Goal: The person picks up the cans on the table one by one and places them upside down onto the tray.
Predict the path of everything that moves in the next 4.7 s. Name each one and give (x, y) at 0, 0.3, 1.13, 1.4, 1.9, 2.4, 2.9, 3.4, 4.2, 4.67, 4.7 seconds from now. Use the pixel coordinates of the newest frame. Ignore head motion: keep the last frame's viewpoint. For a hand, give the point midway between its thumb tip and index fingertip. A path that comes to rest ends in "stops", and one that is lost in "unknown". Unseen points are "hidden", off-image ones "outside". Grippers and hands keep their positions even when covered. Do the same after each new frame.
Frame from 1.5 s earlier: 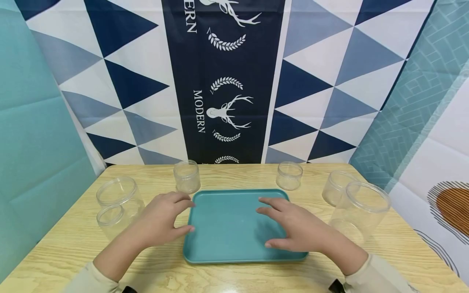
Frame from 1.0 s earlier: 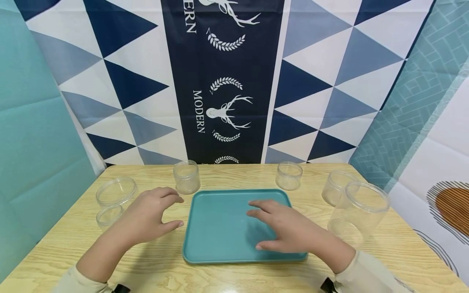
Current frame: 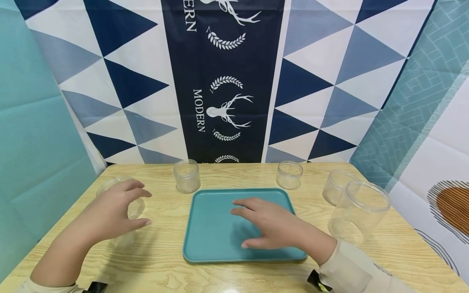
slim clear plastic can: (120, 233) (120, 233) (120, 233) (120, 233) (121, 226) (120, 227) (129, 223) (138, 215) (154, 210) (161, 212) (161, 212)
left hand: (157, 210) (149, 213) (136, 216) (133, 217) (133, 220) (130, 222) (138, 216) (143, 212) (157, 211) (164, 211) (164, 210)

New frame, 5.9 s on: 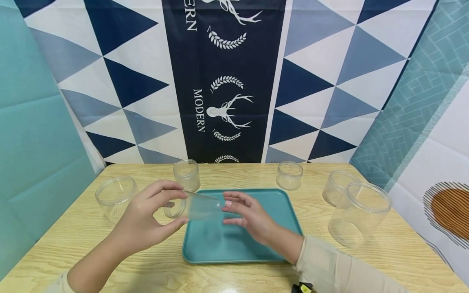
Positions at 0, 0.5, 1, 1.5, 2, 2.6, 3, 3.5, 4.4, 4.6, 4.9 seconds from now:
slim clear plastic can: (193, 206) (208, 207) (217, 206) (224, 203) (230, 200) (239, 197) (244, 196) (253, 194) (271, 185) (272, 183) (274, 181)
left hand: (198, 209) (213, 210) (221, 209) (225, 204) (220, 202) (212, 205) (209, 210) (205, 211) (201, 216) (198, 217) (197, 219)
right hand: (232, 199) (236, 193) (235, 194) (239, 193) (246, 191) (255, 190) (260, 189) (270, 187) (289, 179) (292, 176) (293, 174)

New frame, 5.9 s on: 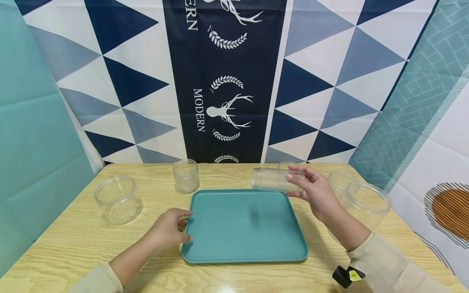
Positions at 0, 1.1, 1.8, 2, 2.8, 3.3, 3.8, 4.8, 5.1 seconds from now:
slim clear plastic can: (278, 179) (274, 182) (271, 190) (272, 191) (278, 190) stops
right hand: (295, 172) (287, 172) (277, 181) (276, 183) (279, 183) stops

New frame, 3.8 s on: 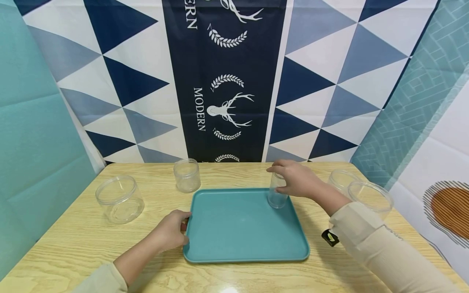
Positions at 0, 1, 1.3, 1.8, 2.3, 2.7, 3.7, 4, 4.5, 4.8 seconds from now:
left hand: (195, 228) (196, 228) (198, 228) (207, 225) (215, 221) (226, 224) (251, 227) (257, 227) (271, 226) (279, 227)
right hand: (279, 181) (280, 180) (282, 180) (287, 181) (295, 184) (308, 191) (337, 189) (343, 191) (354, 196) (357, 197)

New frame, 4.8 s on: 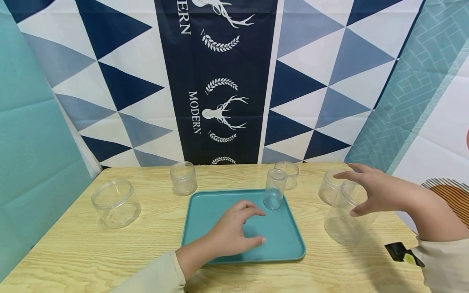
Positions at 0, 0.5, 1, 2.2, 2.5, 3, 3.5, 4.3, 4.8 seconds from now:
large tall clear plastic can: (353, 212) (353, 212) (352, 212) (340, 206) (337, 204) (330, 203) (325, 202) (313, 201) (299, 204)
left hand: (273, 226) (282, 226) (290, 229) (294, 221) (292, 219) (288, 216) (284, 211) (277, 197) (275, 198)
right hand: (349, 195) (352, 201) (354, 205) (348, 199) (348, 199) (343, 198) (339, 198) (330, 198) (317, 203)

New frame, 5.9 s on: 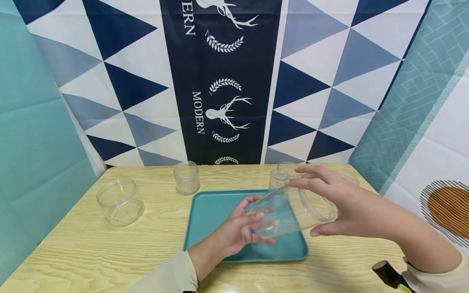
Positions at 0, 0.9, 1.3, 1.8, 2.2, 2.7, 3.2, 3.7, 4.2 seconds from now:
large tall clear plastic can: (289, 210) (272, 207) (260, 206) (245, 207) (235, 203) (222, 197) stops
left hand: (272, 204) (256, 203) (244, 202) (230, 204) (220, 202) (207, 195) (205, 194) (204, 191) (209, 190)
right hand: (308, 207) (312, 199) (313, 198) (309, 200) (307, 203) (304, 208) (300, 209) (301, 212) (303, 217)

